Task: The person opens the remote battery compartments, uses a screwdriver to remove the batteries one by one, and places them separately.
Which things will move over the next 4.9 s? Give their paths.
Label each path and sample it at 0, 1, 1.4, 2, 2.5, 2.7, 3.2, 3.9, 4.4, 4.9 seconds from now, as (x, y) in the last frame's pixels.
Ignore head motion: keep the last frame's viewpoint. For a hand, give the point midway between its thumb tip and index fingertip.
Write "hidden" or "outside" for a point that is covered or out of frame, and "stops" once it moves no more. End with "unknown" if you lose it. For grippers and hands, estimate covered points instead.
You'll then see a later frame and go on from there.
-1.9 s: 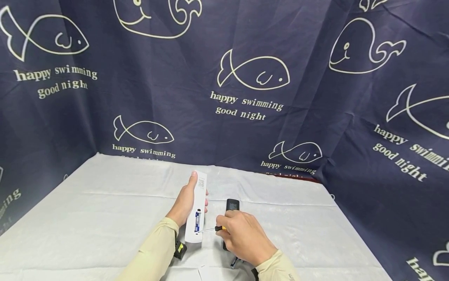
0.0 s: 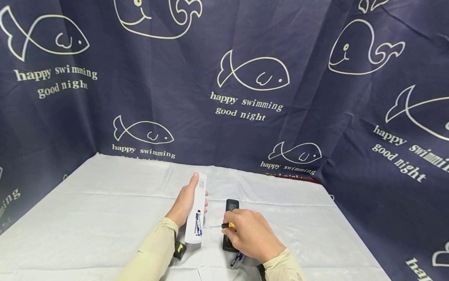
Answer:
yellow and black screwdriver: (224, 226) (218, 230) (218, 229) (220, 222) (220, 221) (221, 221) (226, 222) (219, 221) (218, 219) (216, 219)
blue and silver battery: (199, 225) (200, 226) (200, 227) (200, 229) (200, 229) (200, 230) (203, 230) (215, 251) stops
right hand: (231, 231) (223, 234) (225, 233) (225, 226) (225, 226) (226, 226) (231, 228) (223, 225) stops

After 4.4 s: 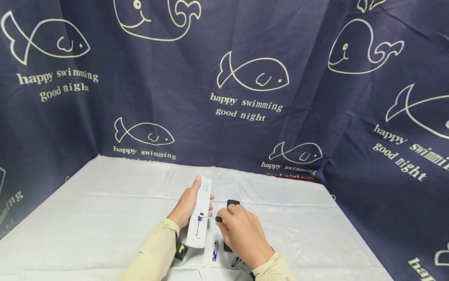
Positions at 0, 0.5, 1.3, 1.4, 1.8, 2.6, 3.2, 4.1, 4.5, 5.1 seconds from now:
yellow and black screwdriver: (218, 219) (216, 219) (218, 221) (218, 221) (219, 221) (223, 220) (224, 221) (228, 229) stops
blue and silver battery: (199, 226) (198, 225) (197, 227) (197, 227) (197, 226) (198, 226) (198, 226) (200, 232) (206, 257) (206, 257)
right hand: (223, 223) (223, 224) (224, 228) (224, 228) (225, 228) (228, 226) (228, 226) (233, 233) (233, 238) (232, 233)

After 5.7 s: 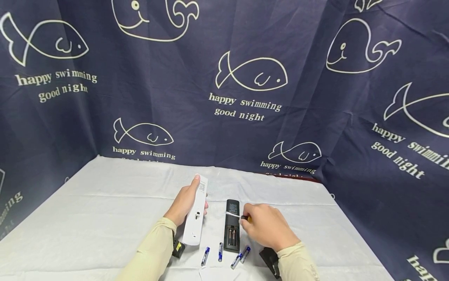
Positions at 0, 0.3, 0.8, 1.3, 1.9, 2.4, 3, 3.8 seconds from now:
white remote control: (196, 209) (197, 209) (197, 210) (197, 210) (197, 213) (197, 220) (196, 223) (196, 229)
yellow and black screwdriver: (243, 217) (259, 213) (272, 214) (272, 219) stops
left hand: (206, 186) (206, 186) (206, 187) (206, 187) (206, 189) (204, 193) (202, 196) (198, 203)
right hand: (247, 222) (263, 217) (277, 220) (277, 225) (278, 228) (276, 225) stops

